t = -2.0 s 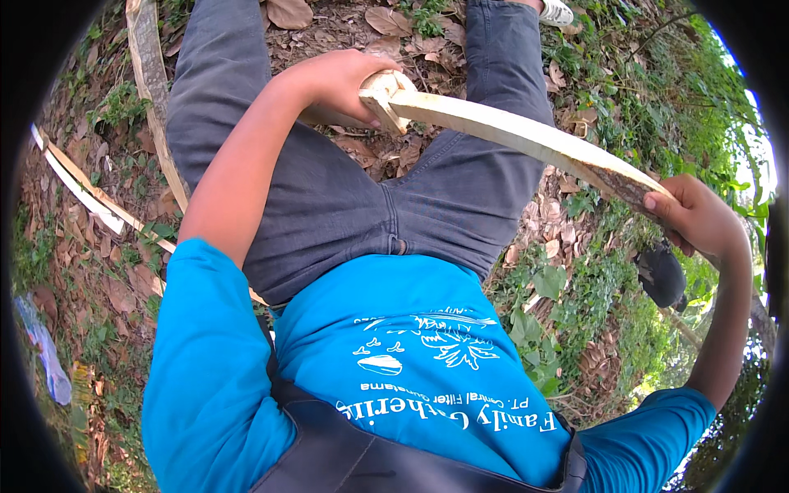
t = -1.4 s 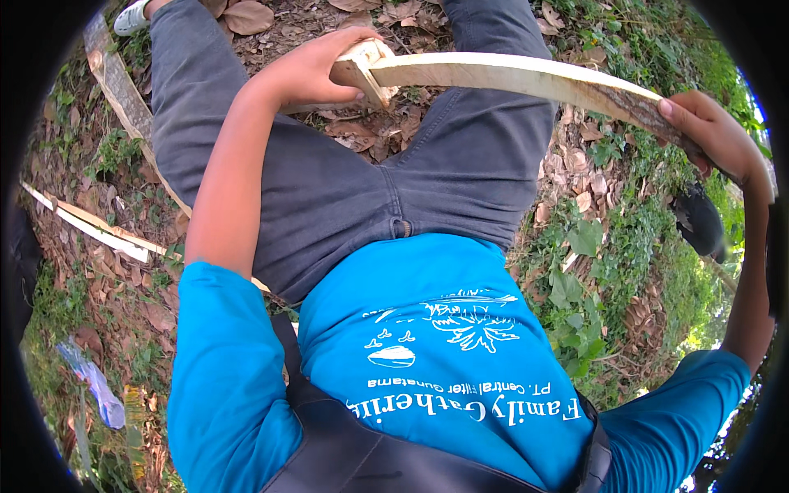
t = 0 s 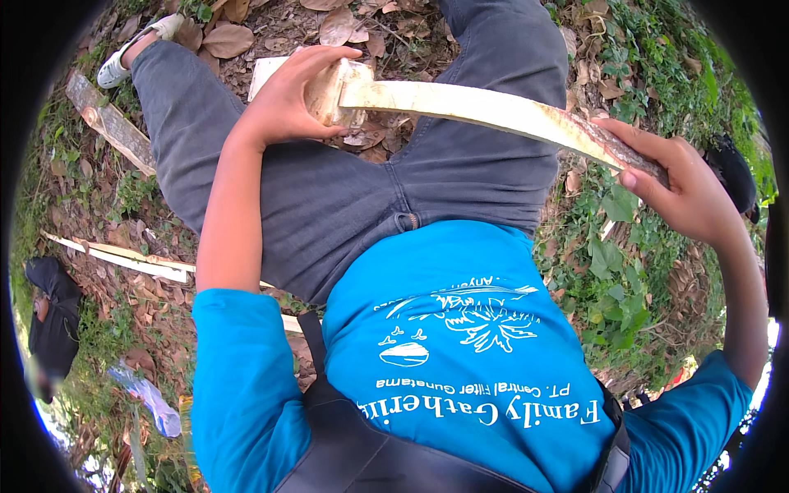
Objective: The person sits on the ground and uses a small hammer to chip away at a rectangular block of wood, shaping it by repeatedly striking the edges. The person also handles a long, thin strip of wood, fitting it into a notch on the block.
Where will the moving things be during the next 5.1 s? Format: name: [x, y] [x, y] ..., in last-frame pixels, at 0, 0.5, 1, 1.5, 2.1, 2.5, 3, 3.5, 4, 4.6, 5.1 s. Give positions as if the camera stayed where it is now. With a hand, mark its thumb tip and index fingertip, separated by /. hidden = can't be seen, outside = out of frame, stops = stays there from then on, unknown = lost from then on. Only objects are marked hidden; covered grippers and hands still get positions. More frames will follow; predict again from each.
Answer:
long thin wood strip: [512, 113] [486, 85] [491, 68] [489, 80] [489, 79] [511, 78] [506, 77] [506, 60] [489, 39] outside outside
notched wood block: [323, 90] [290, 81] [307, 82] [313, 82] [310, 89] [307, 83] [293, 88] [283, 95] [285, 84] [265, 88] [265, 93]
left hand: [338, 124]/[359, 52] [328, 105]/[285, 49] [347, 105]/[311, 45] [346, 106]/[318, 43] [348, 118]/[330, 48] [349, 104]/[324, 39] [340, 108]/[321, 31] [339, 109]/[319, 30] [343, 96]/[313, 22] [318, 100]/[272, 35] [313, 100]/[263, 43]
right hand: [627, 177]/[601, 122] [627, 191]/[608, 118] [633, 132]/[611, 95] [638, 142]/[618, 118] [657, 135]/[649, 118] [684, 148]/[663, 144] [693, 187]/[675, 97] [694, 167]/[677, 77] [693, 150]/[652, 31] unknown

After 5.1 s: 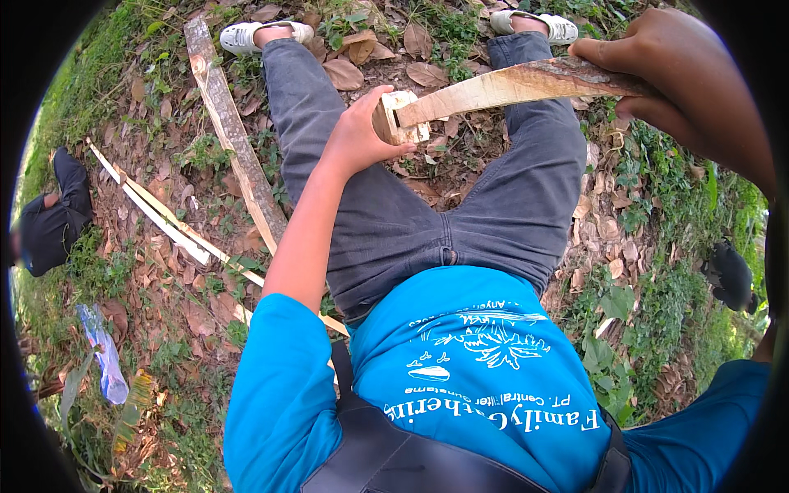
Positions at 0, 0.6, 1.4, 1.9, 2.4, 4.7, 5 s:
long thin wood strip: [524, 81] [515, 69] outside [361, 13] [418, 28] [464, 36] [466, 46]
notched wood block: [397, 118] [415, 134] [415, 134] [415, 134] [415, 134] [367, 120] [369, 121]
left hand: [410, 145]/[392, 87] [520, 130]/[499, 43] [399, 33]/[385, 47] [398, 17]/[394, 31] [432, 43]/[416, 52] [397, 148]/[376, 99] [389, 151]/[386, 98]
right hand: [632, 99]/[598, 43] [617, 84]/[627, 66] unknown

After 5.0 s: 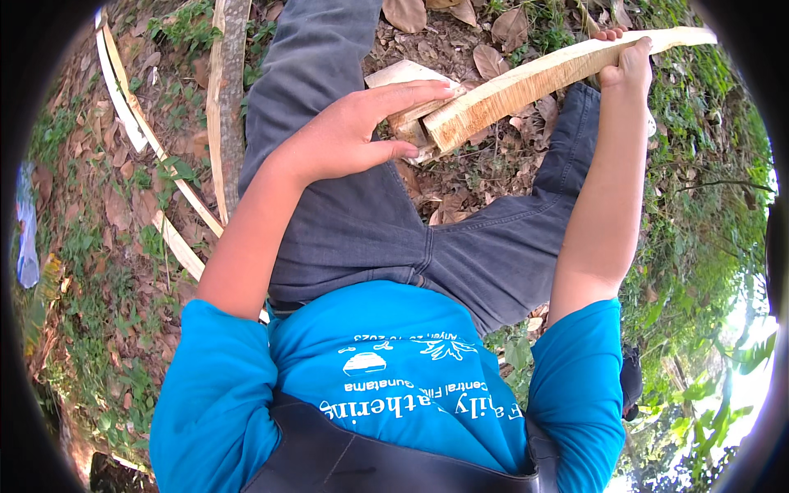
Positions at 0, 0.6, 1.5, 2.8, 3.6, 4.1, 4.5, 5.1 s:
long thin wood strip: [555, 71] [548, 91] [534, 60] [568, 103] [602, 288] [629, 189] stops
notched wood block: [413, 105] [405, 100] hidden [432, 113] [442, 31] [473, 30] [470, 28] hidden
left hand: [412, 152]/[453, 92] [401, 126]/[448, 78] [461, 132]/[475, 97] [420, 143]/[415, 86] outside outside/[398, 9] [418, 17]/[381, 1] [472, 177]/[471, 129]
right hand: [644, 41]/[620, 31] [631, 78]/[611, 77] [598, 71]/[579, 64] [610, 95]/[607, 94] [537, 285]/[548, 285] [456, 268]/[462, 266] [467, 279]/[470, 279] [485, 281]/[486, 282]

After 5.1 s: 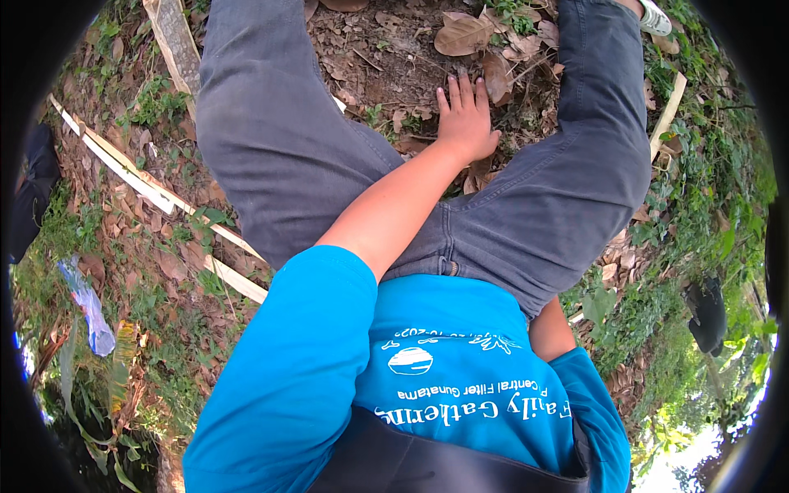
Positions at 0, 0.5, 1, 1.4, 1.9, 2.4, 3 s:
left hand: [497, 132]/[478, 80] [402, 42]/[413, 19] [360, 29]/[351, 21] [423, 113]/[470, 92] [387, 23]/[394, 14] [336, 6]/outside [396, 22]/[381, 2]
right hand: [545, 238]/[547, 239] [592, 220]/[588, 219] [641, 215]/[616, 195] [645, 202]/[617, 191] [652, 202]/[620, 190] unknown

